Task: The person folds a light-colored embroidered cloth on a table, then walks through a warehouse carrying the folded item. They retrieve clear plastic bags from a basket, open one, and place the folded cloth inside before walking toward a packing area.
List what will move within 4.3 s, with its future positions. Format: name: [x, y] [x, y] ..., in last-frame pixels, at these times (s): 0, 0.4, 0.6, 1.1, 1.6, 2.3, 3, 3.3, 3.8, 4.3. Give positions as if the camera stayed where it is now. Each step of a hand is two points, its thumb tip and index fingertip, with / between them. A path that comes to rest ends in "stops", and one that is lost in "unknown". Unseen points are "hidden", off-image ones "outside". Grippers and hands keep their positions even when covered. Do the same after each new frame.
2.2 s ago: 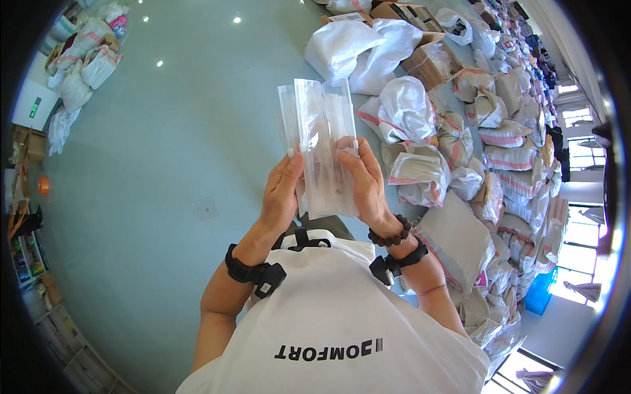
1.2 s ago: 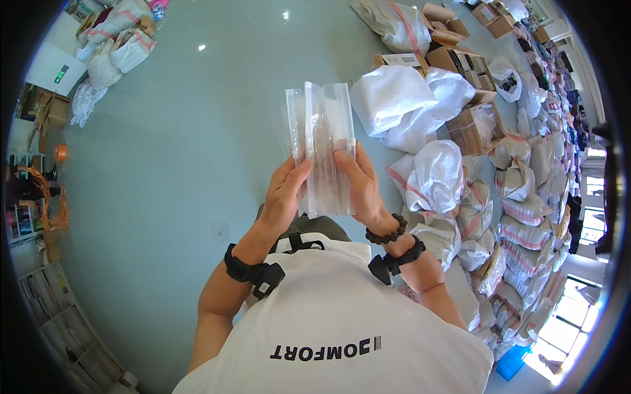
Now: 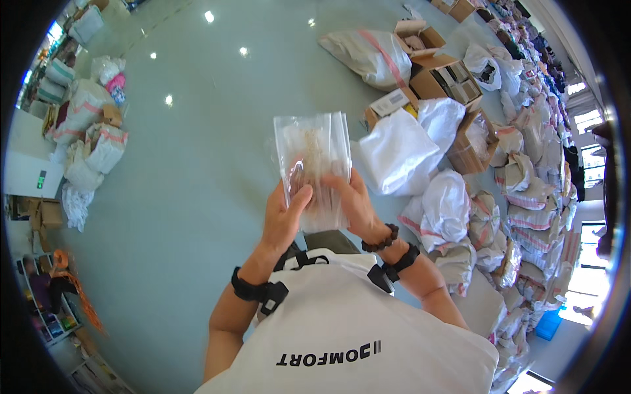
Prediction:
stack of clear plastic bags: [314, 169] [300, 108] [328, 84] [359, 58] [347, 81] [335, 113] [332, 19] outside outside outside
left hand: [312, 192]/[305, 164] [317, 137]/[313, 129] [339, 117]/[338, 96] [329, 72]/[330, 68] [320, 77]/[331, 87] [314, 103]/[323, 104] [309, 19]/[312, 23] outside/[325, 1] outside outside
right hand: [326, 181]/[321, 168] [307, 117]/[310, 117] [330, 93]/[332, 94] [367, 59]/[364, 56] [365, 86]/[375, 81] [336, 118]/[345, 123] [330, 19]/[335, 25] outside/[353, 3] outside outside

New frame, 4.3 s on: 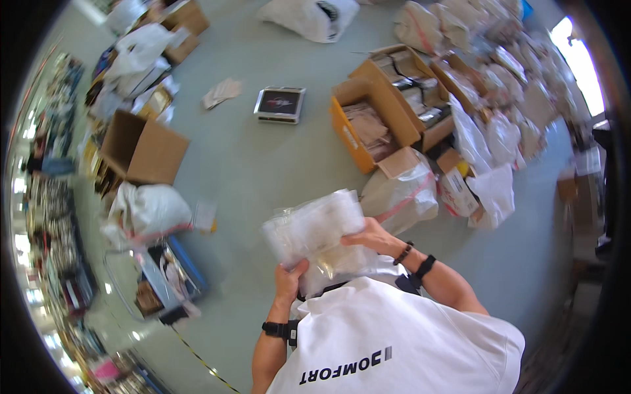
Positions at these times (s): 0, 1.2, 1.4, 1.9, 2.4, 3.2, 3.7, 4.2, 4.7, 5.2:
stack of clear plastic bags: [317, 234] [380, 232] [402, 277] [475, 299] [542, 265] [581, 201] [579, 177] [575, 185] [581, 154] [582, 148]
left hand: [304, 264]/[301, 258] [362, 221]/[361, 220] [388, 263]/[383, 262] [469, 290]/[467, 290] [541, 258]/[538, 258] [579, 197]/[578, 196] [556, 160]/[554, 159] [570, 133]/[569, 133] [567, 125]/[566, 125] [574, 117]/[574, 118]
right hand: [344, 242]/[340, 232] [375, 254]/[377, 252] [399, 296]/[399, 292] [475, 313]/[472, 308] [543, 275]/[540, 274] [581, 207]/[579, 206] [581, 182]/[580, 182] [577, 187]/[576, 189] [583, 157]/[582, 157] [583, 150]/[582, 151]

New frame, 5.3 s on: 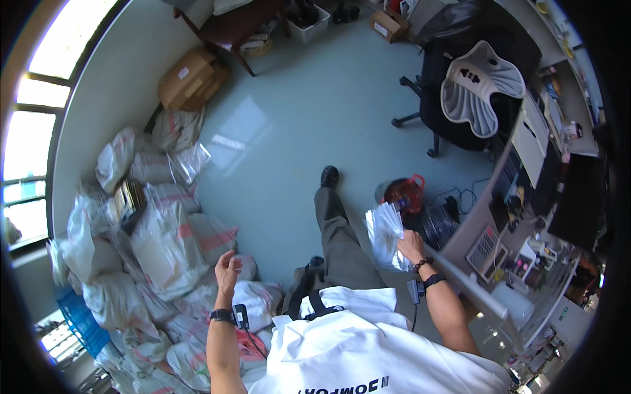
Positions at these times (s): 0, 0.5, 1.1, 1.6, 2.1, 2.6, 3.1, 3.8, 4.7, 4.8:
stack of clear plastic bags: [387, 236] [361, 112] [332, 70] [334, 69] [331, 61] stops
left hand: [235, 259]/[235, 253] [242, 141]/[245, 141] [254, 59]/[252, 58] [251, 50]/[248, 51] [244, 59]/[246, 61] [243, 55]/[242, 56] [250, 43]/[241, 42] [264, 36]/[256, 29] [257, 41]/[246, 38] [257, 42]/[246, 37]
right hand: [401, 240]/[401, 237] [373, 116]/[377, 122] [338, 68]/[345, 72] [343, 63]/[356, 65] [336, 57]/[349, 59] [331, 54]/[345, 58] [334, 56]/[351, 59] [329, 53]/[341, 58] stops

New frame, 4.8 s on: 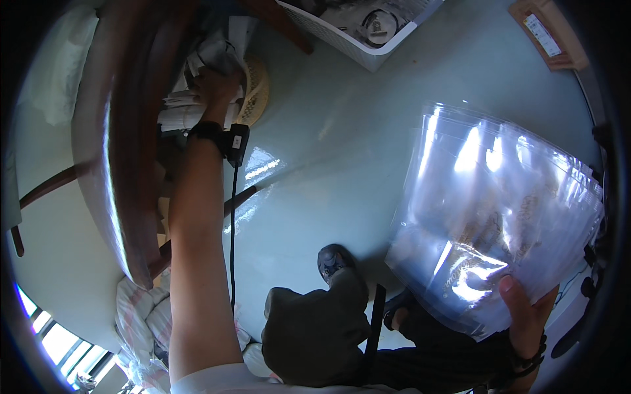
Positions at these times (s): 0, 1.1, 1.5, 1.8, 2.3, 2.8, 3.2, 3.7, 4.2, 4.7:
stack of clear plastic bags: [495, 217] [491, 212] [491, 211] [493, 211] [505, 220] [473, 242] [469, 343] outside outside outside
grey translucent bundle of bags: [219, 55] [205, 86] [208, 87] [227, 60] [227, 60] [227, 60] [227, 60] hidden hidden hidden
left hand: [233, 73]/[201, 73] [188, 100]/[182, 91] [187, 99]/[182, 92] [199, 88]/[194, 82] [215, 86]/[207, 84] [230, 91]/[220, 78] [396, 379]/[417, 296] outside outside outside
right hand: [510, 281]/[533, 247] [509, 283]/[543, 241] [509, 280]/[542, 241] [511, 280]/[543, 242] [521, 291]/[552, 249] [484, 299]/[481, 288] [475, 382]/[478, 349] unknown

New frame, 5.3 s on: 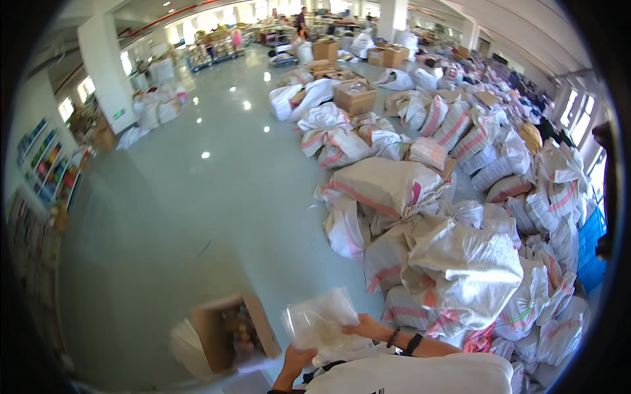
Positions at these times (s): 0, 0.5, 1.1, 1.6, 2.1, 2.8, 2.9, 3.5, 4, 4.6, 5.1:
stack of clear plastic bags: [321, 325] [254, 193] [235, 116] [242, 85] [239, 70] [258, 58] [259, 56] [276, 45] [297, 45] [325, 41] [343, 40]
left hand: [316, 350]/[311, 338] [240, 209]/[242, 206] [228, 125]/[228, 125] [234, 89]/[236, 91] [234, 74]/[235, 75] [252, 59]/[252, 60] [253, 57]/[253, 58] [272, 46]/[272, 47] [293, 44]/[294, 46] [321, 40]/[323, 41] [339, 40]/[340, 41]
right hand: [343, 330]/[341, 321] [266, 187]/[267, 191] [243, 110]/[246, 116] [247, 83]/[249, 86] [244, 66]/[245, 70] [260, 55]/[261, 59] [262, 53]/[262, 56] [277, 43]/[278, 46] [298, 44]/[298, 46] [323, 39]/[323, 41] [341, 38]/[341, 40]

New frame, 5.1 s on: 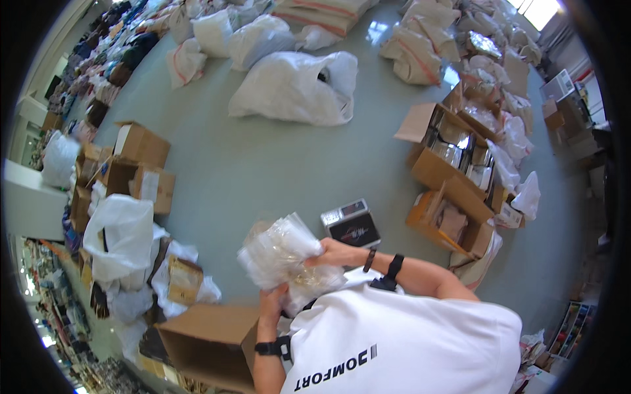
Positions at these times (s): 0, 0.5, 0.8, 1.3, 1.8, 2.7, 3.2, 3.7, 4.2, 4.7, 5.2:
stack of clear plastic bags: [286, 259] [321, 135] [361, 88] [411, 49] [414, 38] [362, 1] outside outside [327, 5] [315, 18] [304, 16]
large beige woven sack with red stripe: [323, 6] [323, 6] [323, 6] [323, 6] [323, 6] [323, 6] [317, 8] [330, 15] [334, 25] [338, 25] [332, 18]
left hand: [286, 287]/[282, 276] [302, 152]/[303, 153] [331, 90]/[332, 94] [320, 80]/[319, 82] [322, 36]/[321, 38] outside outside/[285, 1] outside [316, 7]/[317, 9] [323, 7]/[323, 9] [305, 10]/[304, 12]
right hand: [307, 262]/[307, 260] [338, 136]/[337, 140] [377, 91]/[375, 94] [421, 50]/[421, 51] [422, 37]/[422, 40] outside outside outside outside [314, 9]/[316, 10] [302, 8]/[304, 10]

